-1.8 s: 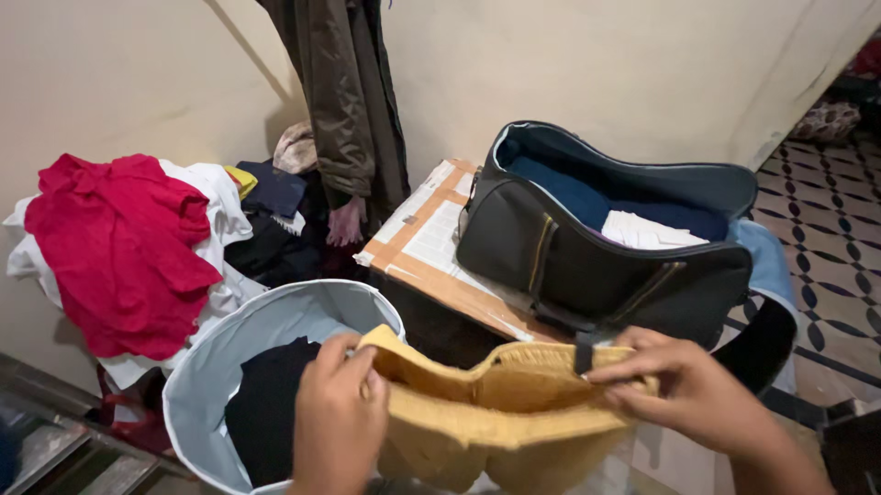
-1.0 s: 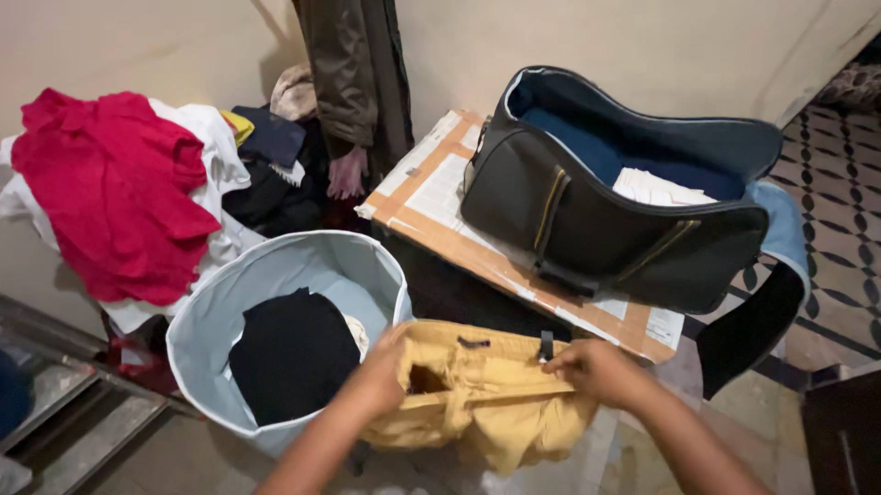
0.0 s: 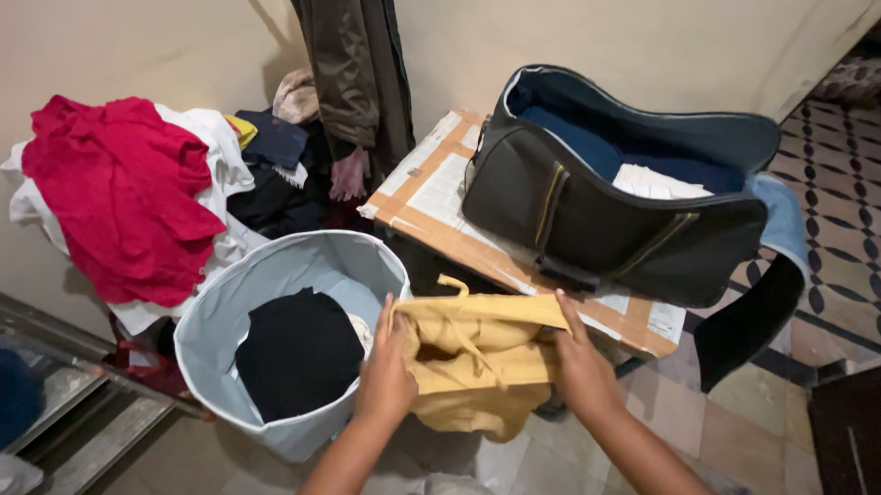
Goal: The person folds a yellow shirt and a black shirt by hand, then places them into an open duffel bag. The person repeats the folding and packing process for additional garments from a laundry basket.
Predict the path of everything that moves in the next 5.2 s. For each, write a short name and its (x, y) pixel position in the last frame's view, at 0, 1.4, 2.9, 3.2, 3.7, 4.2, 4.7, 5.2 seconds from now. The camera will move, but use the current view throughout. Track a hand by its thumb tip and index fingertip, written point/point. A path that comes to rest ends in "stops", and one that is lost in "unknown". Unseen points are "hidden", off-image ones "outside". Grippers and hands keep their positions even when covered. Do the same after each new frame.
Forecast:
yellow drawstring trousers: (479, 357) (498, 394) (486, 312) (500, 332) (484, 354) (483, 343) (490, 354) (476, 362)
left hand: (395, 373)/(397, 320) (405, 375)/(399, 363) (442, 246)/(427, 220) (442, 270)/(469, 243) (440, 296)/(466, 254) (448, 299)/(451, 280) (430, 281)/(433, 277) (440, 332)/(451, 278)
right hand: (562, 356)/(554, 322) (605, 356)/(609, 357) (549, 266)/(570, 230) (558, 273)/(534, 261) (553, 298)/(541, 264) (553, 303)/(563, 288) (534, 327)/(523, 295) (537, 327)/(520, 300)

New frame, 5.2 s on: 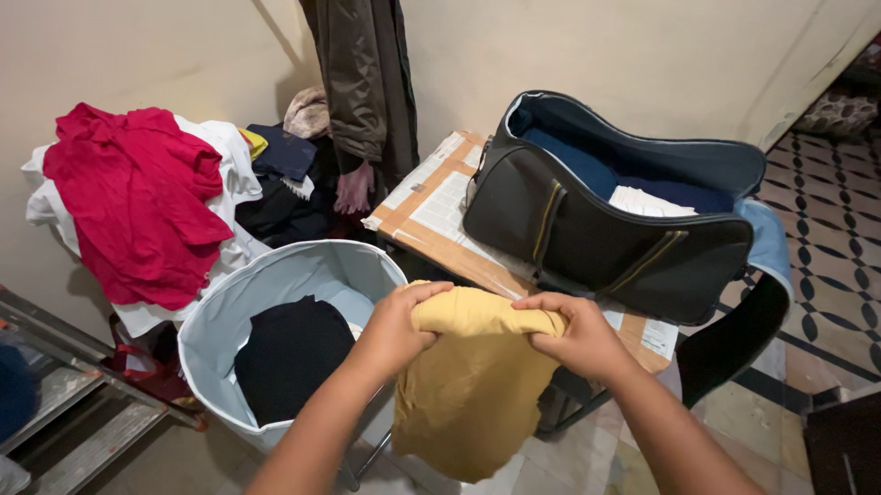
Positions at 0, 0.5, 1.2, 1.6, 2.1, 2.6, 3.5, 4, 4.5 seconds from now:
yellow drawstring trousers: (472, 368) (476, 362) (475, 373) (467, 376) (491, 358) (482, 362) (493, 359) (454, 371) (455, 367)
left hand: (438, 337)/(450, 286) (425, 339)/(429, 321) (431, 346)/(432, 284) (414, 333)/(431, 301) (420, 319)/(429, 302) (417, 319)/(440, 298) (420, 321)/(418, 311) (406, 329)/(417, 306) (400, 338)/(409, 295)
right hand: (533, 337)/(517, 311) (538, 336)/(539, 328) (534, 350)/(528, 314) (544, 346)/(529, 316) (562, 319)/(570, 301) (561, 325)/(551, 311) (559, 309)/(559, 308) (538, 335)/(526, 327) (531, 353)/(523, 311)

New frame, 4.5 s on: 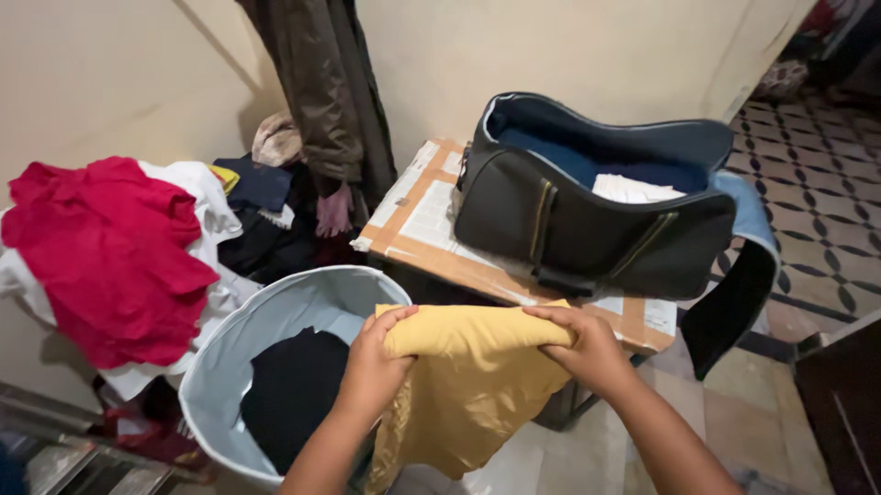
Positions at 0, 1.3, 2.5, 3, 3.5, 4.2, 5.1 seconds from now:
yellow drawstring trousers: (471, 374) (507, 357) (464, 390) (465, 379) (479, 365) (488, 365) (481, 377)
left hand: (411, 354)/(413, 310) (437, 327)/(434, 310) (391, 378)/(412, 340) (395, 340)/(389, 319) (416, 354)/(418, 313) (407, 319)/(402, 305) (412, 342)/(412, 344)
right hand: (543, 348)/(528, 308) (578, 309)/(578, 298) (564, 383)/(557, 358) (573, 347)/(576, 332) (550, 348)/(550, 327) (578, 326)/(574, 304) (573, 338)/(560, 310)

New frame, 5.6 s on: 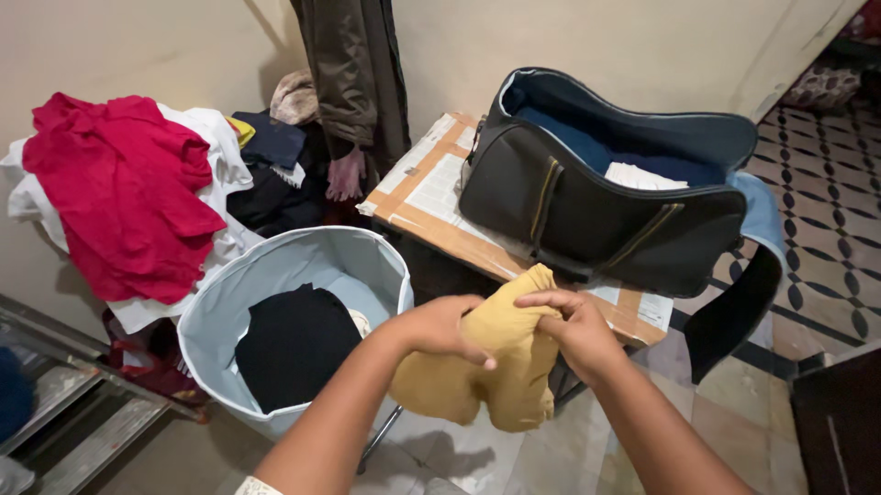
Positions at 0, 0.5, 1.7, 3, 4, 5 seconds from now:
yellow drawstring trousers: (493, 355) (459, 373) (479, 381) (458, 376) (429, 371) (434, 375)
left hand: (488, 369)/(492, 321) (432, 377)/(460, 355) (459, 376)/(479, 310) (442, 381)/(462, 300) (430, 364)/(438, 337) (466, 358)/(459, 343)
right hand: (539, 327)/(519, 308) (534, 340)/(527, 304) (525, 352)/(492, 332) (498, 343)/(479, 323) (479, 343)/(466, 319) (536, 331)/(507, 293)

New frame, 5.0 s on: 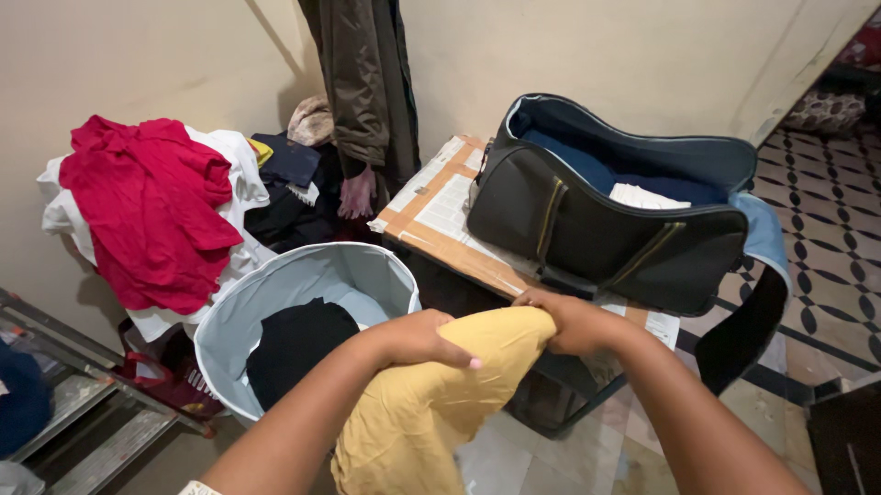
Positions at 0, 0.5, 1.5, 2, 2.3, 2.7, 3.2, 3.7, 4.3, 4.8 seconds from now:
yellow drawstring trousers: (440, 385) (431, 375) (445, 384) (466, 361) (465, 371) (458, 357) (448, 373) (443, 343) (436, 367) (445, 370)
left hand: (473, 368)/(466, 355) (465, 363)/(465, 358) (468, 348)/(454, 358) (451, 354)/(468, 310) (434, 376)/(457, 335) (431, 366)/(443, 322) (427, 366)/(439, 317) (454, 308)/(434, 301) (446, 340)/(440, 331) (438, 330)/(456, 337)
right hand: (543, 347)/(515, 309) (475, 379)/(454, 323) (486, 389)/(449, 306) (494, 360)/(469, 324) (530, 384)/(494, 351) (515, 376)/(481, 303) (474, 382)/(459, 347) (435, 353)/(456, 323) (431, 374)/(452, 329) (437, 395)/(453, 324)

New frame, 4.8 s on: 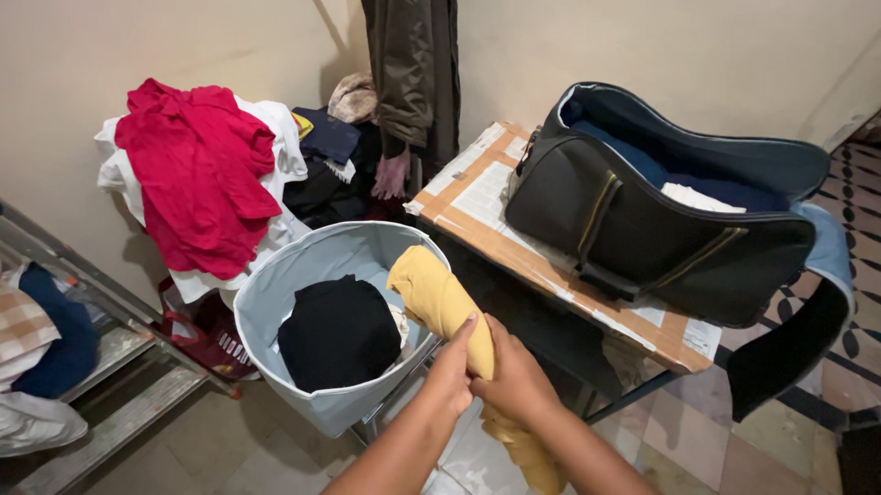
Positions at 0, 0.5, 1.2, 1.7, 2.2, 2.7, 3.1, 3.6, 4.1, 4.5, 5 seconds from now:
yellow drawstring trousers: (476, 357) (466, 377) (473, 357) (469, 363) (449, 373) (449, 368) (456, 366) (463, 367) (487, 368) (532, 353) (573, 320)
left hand: (471, 317)/(487, 326) (415, 299)/(446, 306) (497, 338)/(453, 309) (458, 331)/(458, 331) (454, 348)/(458, 351) (457, 343)/(458, 346) (463, 344)/(468, 352) (472, 330)/(471, 336) (499, 326)/(491, 333) (540, 309)/(527, 317) (582, 283)/(567, 285)
right hand: (469, 381)/(488, 312) (466, 396)/(459, 353) (467, 364)/(486, 328) (451, 364)/(468, 334) (432, 380)/(448, 348) (434, 374)/(448, 348) (441, 369)/(450, 348) (446, 353)/(461, 332) (474, 347)/(482, 326) (525, 332)/(529, 308) (571, 310)/(567, 284)

